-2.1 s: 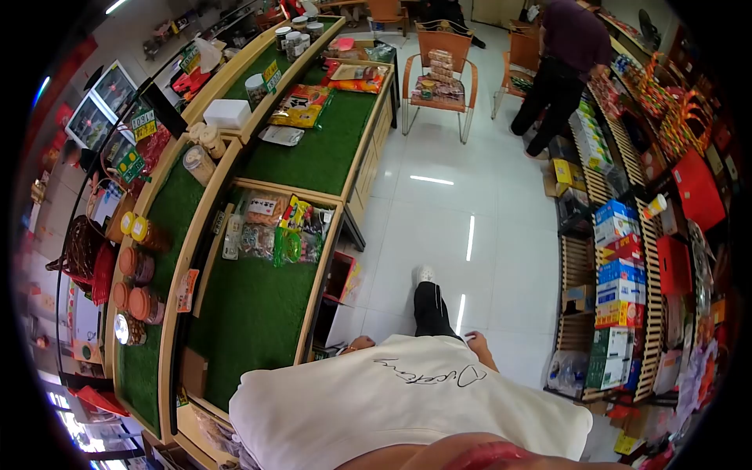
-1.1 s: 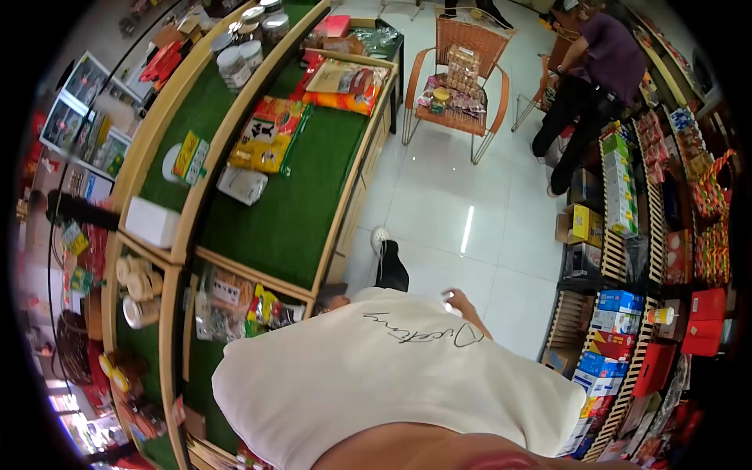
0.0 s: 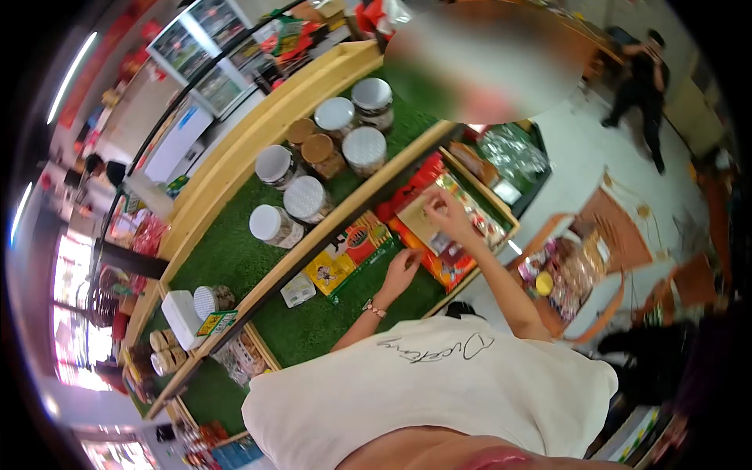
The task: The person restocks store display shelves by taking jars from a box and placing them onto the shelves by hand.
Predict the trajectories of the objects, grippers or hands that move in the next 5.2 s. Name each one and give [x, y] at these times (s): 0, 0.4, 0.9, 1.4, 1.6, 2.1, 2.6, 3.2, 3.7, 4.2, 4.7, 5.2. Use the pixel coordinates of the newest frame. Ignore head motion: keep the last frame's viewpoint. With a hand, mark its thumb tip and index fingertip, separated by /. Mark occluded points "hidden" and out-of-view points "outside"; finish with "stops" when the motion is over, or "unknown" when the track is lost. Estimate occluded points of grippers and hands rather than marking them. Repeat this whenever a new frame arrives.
silver-lidded jar of dark food: [372, 102] [372, 103] [434, 175] [468, 468] outside outside outside outside outside outside outside outside
left hand: [418, 259]/[419, 251] [391, 127]/[374, 110] [431, 236]/[344, 167] unknown
right hand: [426, 211]/[426, 195] [369, 120]/[382, 84] [408, 180]/[411, 128] [440, 439]/[432, 394] outside unknown

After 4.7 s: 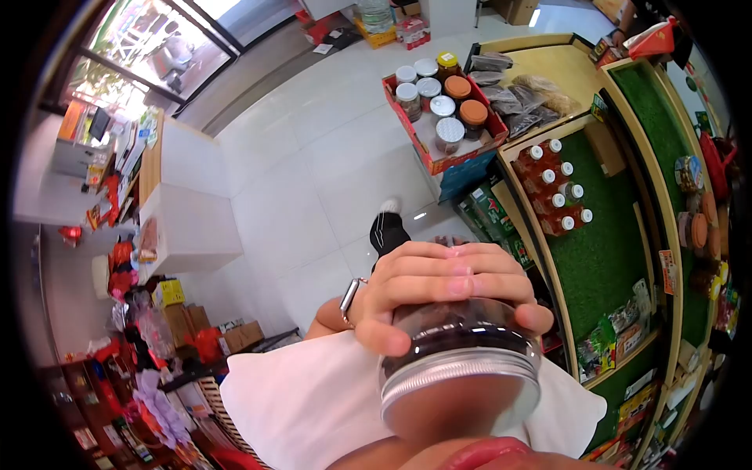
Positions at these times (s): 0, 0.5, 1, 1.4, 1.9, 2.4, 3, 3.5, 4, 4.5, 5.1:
silver-lidded jar of dark food: [458, 367] [412, 90] [427, 86] [422, 105] [422, 103] hidden hidden hidden hidden hidden hidden
left hand: [403, 339]/[422, 316] [399, 104]/[418, 62] [421, 96]/[435, 77] [415, 113]/[432, 93] [429, 129]/[445, 114] [461, 235]/[470, 238] [467, 269]/[466, 264] [510, 347]/[509, 341] [533, 394]/[531, 389] [541, 402]/[541, 395] [554, 440]/[553, 435]
right hand: [456, 322]/[497, 304] [404, 117]/[434, 83] [408, 95]/[441, 86] [413, 116]/[438, 107] [436, 225]/[444, 221] [410, 309]/[419, 309] [408, 367]/[415, 363] [421, 399]/[428, 396] [458, 431]/[462, 428] [470, 453]/[473, 451] [512, 463]/[516, 461]

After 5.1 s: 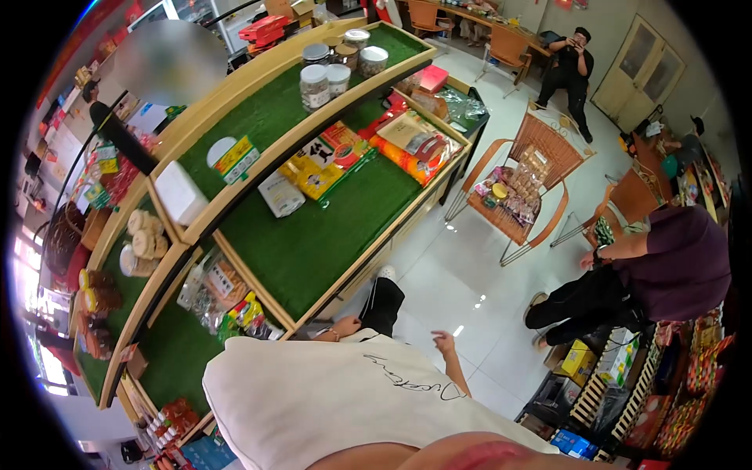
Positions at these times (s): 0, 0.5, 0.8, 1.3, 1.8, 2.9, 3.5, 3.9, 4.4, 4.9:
white-lidded clear jar of brown snacks: [356, 41] [356, 41] [356, 41] [356, 41] [355, 37] [473, 261] [381, 346] [316, 390] [265, 469] outside
left hand: [361, 325]/[359, 324] [379, 224]/[379, 225] [396, 143]/[396, 141] [385, 48]/[382, 40] [382, 51]/[378, 43] [503, 240]/[472, 245] [406, 333]/[359, 348] [328, 390]/[287, 397] outside outside
right hand: [435, 339]/[432, 332] [460, 276]/[459, 270] [424, 146]/[419, 138] [372, 47]/[370, 27] [360, 38]/[364, 19] [488, 247]/[458, 261] [404, 328]/[357, 358] [334, 377]/[293, 402] [275, 468]/outside outside

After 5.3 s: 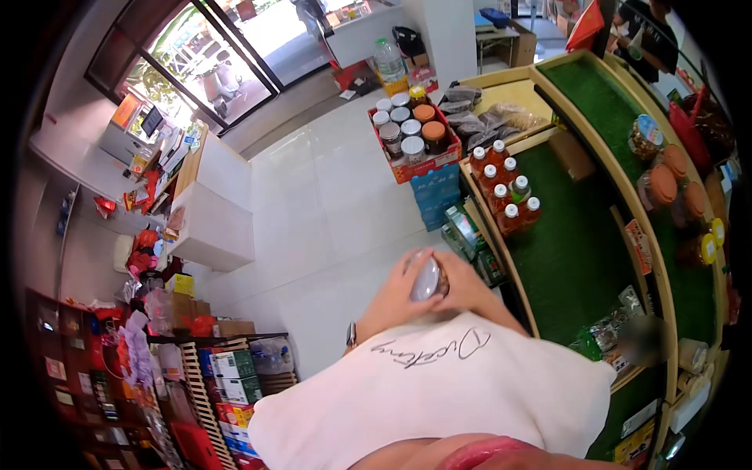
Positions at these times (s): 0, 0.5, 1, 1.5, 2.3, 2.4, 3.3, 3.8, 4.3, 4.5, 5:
white-lidded clear jar of brown snacks: [429, 280] [400, 165] [389, 120] [400, 126] [401, 141] [401, 138] [402, 150] [397, 150] hidden hidden hidden
left hand: [439, 301]/[429, 252] [408, 184]/[404, 149] [389, 134]/[398, 113] [393, 136]/[407, 120] [402, 136]/[407, 128] [401, 136]/[406, 124] [403, 161]/[411, 145] [444, 218]/[456, 211] [464, 295]/[467, 295] [475, 310]/[476, 310] [536, 392]/[535, 389]
right hand: [431, 305]/[432, 252] [406, 191]/[403, 154] [390, 143]/[400, 122] [392, 140]/[409, 131] [400, 162]/[408, 162] [402, 161]/[408, 160] [419, 229]/[425, 232] [405, 326]/[412, 327] [401, 361]/[408, 363] [402, 367]/[409, 369] [456, 434]/[462, 439]

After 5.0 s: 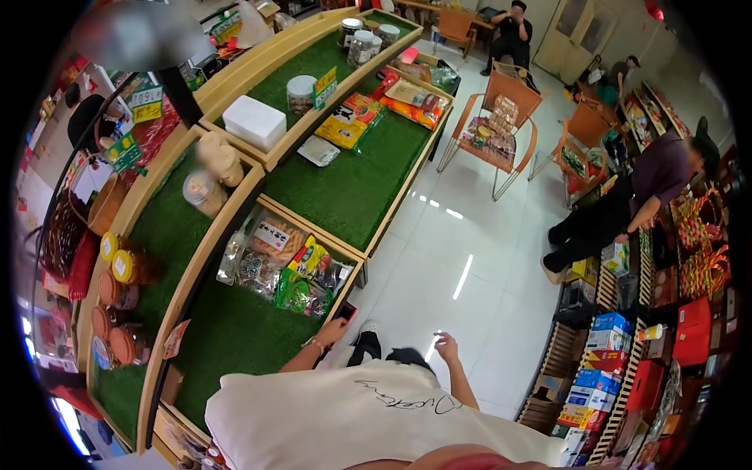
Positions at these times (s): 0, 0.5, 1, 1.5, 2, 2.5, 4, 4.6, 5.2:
clear jar with patterned foil top: [388, 35] [388, 35] [388, 35] [388, 35] [388, 35] [387, 33] [552, 174] [554, 281] [547, 440]
left hand: [348, 326]/[347, 323] [401, 243]/[399, 237] [399, 221]/[387, 214] [400, 188]/[395, 191] [399, 163]/[399, 170] [414, 102]/[407, 103] [549, 163]/[556, 211] [545, 254]/[550, 316] [543, 407]/[527, 455]
right hand: [436, 346]/[436, 336] [475, 337]/[476, 330] [495, 228]/[485, 223] [488, 154]/[481, 154] [435, 78]/[431, 77] [393, 36]/[389, 20] [552, 156]/[556, 188] [552, 256]/[540, 314] [546, 410]/[520, 464]

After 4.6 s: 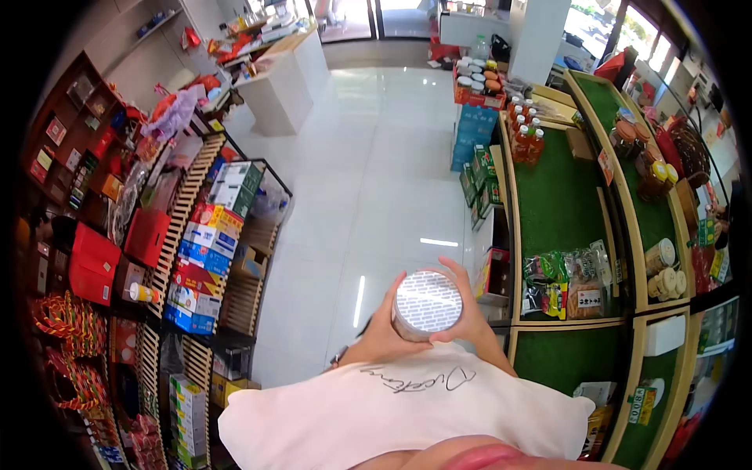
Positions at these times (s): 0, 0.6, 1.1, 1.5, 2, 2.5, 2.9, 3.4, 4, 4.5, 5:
clear jar with patterned foil top: [427, 304] [376, 150] [362, 101] [387, 67] [430, 41] [464, 37] [485, 43] [493, 55] [493, 63] stops
left hand: [430, 346]/[402, 272] [377, 175]/[367, 135] [361, 125]/[358, 101] [388, 85]/[382, 72] [426, 57]/[431, 53] [455, 49]/[464, 41] [481, 51]/[487, 47] [487, 63]/[494, 60] [485, 70]/[485, 64] [471, 113]/[481, 110] [448, 143]/[449, 144]
right hand: [426, 341]/[438, 261] [373, 171]/[384, 122] [356, 108]/[365, 81] [384, 72]/[391, 58] [424, 42]/[439, 30] [453, 41]/[475, 39] [478, 47]/[495, 46] [484, 62]/[500, 57] [442, 125]/[450, 127] [384, 163]/[389, 166] [383, 177]/[386, 182]

